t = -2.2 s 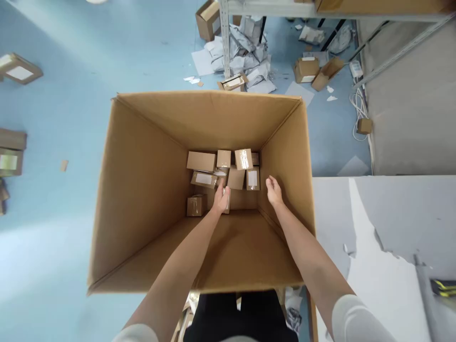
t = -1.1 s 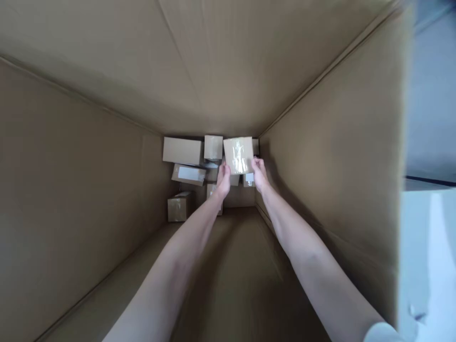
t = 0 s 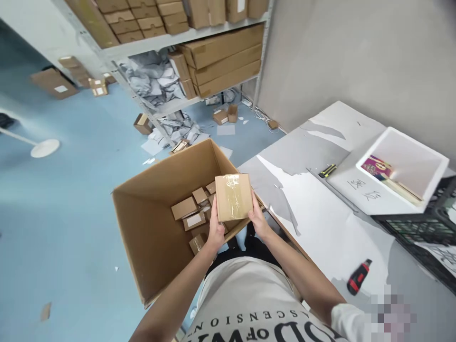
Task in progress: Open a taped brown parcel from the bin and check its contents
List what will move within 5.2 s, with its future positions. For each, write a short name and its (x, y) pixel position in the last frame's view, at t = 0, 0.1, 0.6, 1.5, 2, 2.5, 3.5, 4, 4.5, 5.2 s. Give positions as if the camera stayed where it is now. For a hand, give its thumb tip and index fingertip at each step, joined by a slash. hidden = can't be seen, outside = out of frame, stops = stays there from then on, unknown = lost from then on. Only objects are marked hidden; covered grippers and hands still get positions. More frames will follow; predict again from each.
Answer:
small taped brown cardboard parcel: (234, 197) (246, 195) (347, 211) (357, 228) (367, 226) (350, 228) (341, 224) (341, 225) (351, 226) (336, 219)
left hand: (220, 228)/(216, 198) (233, 225)/(229, 194) (329, 223)/(322, 196) (339, 226)/(334, 212) unknown
right hand: (251, 212)/(251, 189) (266, 212)/(266, 188) (359, 233)/(358, 217) (368, 246)/(385, 245) (353, 240)/(364, 232) (343, 248)/(340, 240) (351, 229)/(342, 234) (367, 251)/(351, 245) (372, 272)/(344, 249) (367, 222)/(362, 228)

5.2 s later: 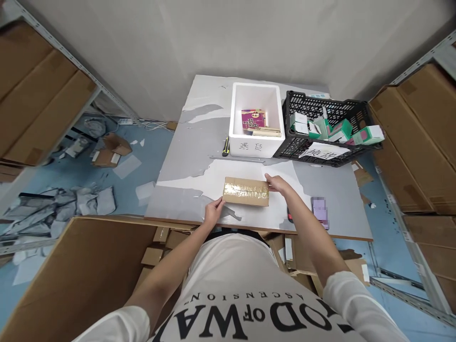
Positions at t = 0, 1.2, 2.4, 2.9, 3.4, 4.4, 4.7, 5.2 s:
left hand: (225, 202)/(224, 197) (226, 193)/(227, 188) unknown
right hand: (264, 175)/(265, 182) (268, 201)/(266, 203) (263, 214)/(267, 199) (267, 204)/(264, 202) (268, 192)/(263, 195) (262, 208)/(263, 197) (263, 206)/(262, 201) (266, 199)/(263, 202)

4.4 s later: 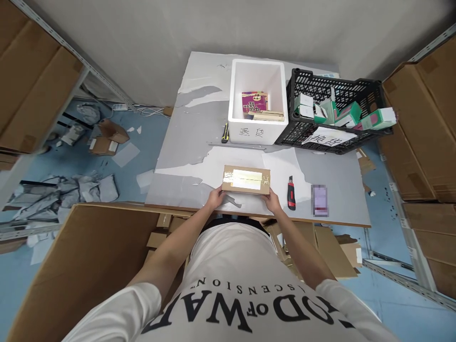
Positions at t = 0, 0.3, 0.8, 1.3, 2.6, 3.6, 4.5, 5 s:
red and black utility knife: (291, 194) (291, 194) (291, 194) (291, 194) (291, 194) (291, 189) (245, 176) (242, 176)
left hand: (227, 193)/(229, 188) (225, 186)/(226, 183) (227, 179)/(228, 183) (227, 182)/(227, 179) (232, 182)/(228, 179) (246, 201)/(245, 186) (245, 205)/(246, 185) (244, 205)/(245, 185)
right hand: (262, 196)/(263, 185) (263, 194)/(262, 190) (266, 187)/(263, 190) (270, 185)/(266, 188) (269, 181)/(267, 187) (285, 192)/(295, 187) (248, 182)/(239, 171) (247, 181)/(237, 174)

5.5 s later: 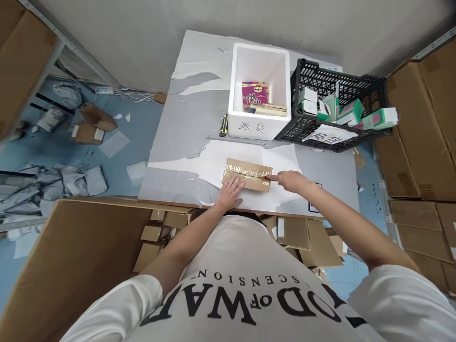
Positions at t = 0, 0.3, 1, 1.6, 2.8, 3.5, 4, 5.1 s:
red and black utility knife: (274, 178) (286, 183) (285, 192) (281, 194) (286, 200) (279, 163) (266, 154) (266, 199)
left hand: (242, 200)/(245, 182) (242, 200)/(245, 182) (245, 191)/(246, 175) (246, 191)/(246, 164) (235, 162)/(231, 151) (233, 178)/(229, 177) (235, 188)/(232, 190) (248, 151)/(250, 151)
right hand: (281, 183)/(266, 177) (293, 190)/(279, 181) (284, 198)/(288, 188) (281, 199)/(282, 187) (284, 203)/(282, 199) (276, 160)/(277, 160) (263, 155)/(265, 153) (266, 199)/(265, 197)

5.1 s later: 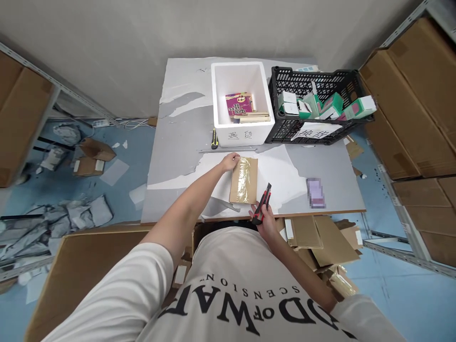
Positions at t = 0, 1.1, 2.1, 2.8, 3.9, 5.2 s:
red and black utility knife: (262, 203) (275, 188) (274, 193) (274, 207) (282, 190) (280, 194)
left hand: (240, 159)/(241, 159) (242, 194)/(238, 167) (244, 195)/(238, 170) (243, 194)/(238, 170) (243, 204)/(241, 187) (245, 212)/(241, 190)
right hand: (263, 204)/(262, 201) (275, 189)/(274, 182) (275, 198)/(274, 187) (276, 210)/(273, 199) (280, 196)/(283, 187) (244, 180)/(241, 170)

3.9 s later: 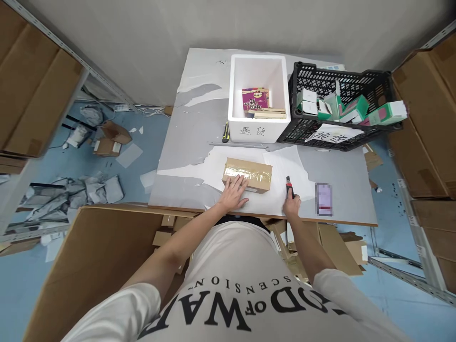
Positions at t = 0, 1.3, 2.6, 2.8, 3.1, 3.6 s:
left hand: (248, 200)/(247, 183) (248, 208)/(247, 186) (223, 186)/(231, 166) (225, 184)/(231, 166) (224, 184)/(231, 167) (238, 185)/(236, 185)
right hand: (286, 198)/(290, 189) (251, 176)/(249, 166) (245, 186)/(245, 175) (247, 187)/(243, 185) (246, 205)/(242, 191) (256, 186)/(254, 189)

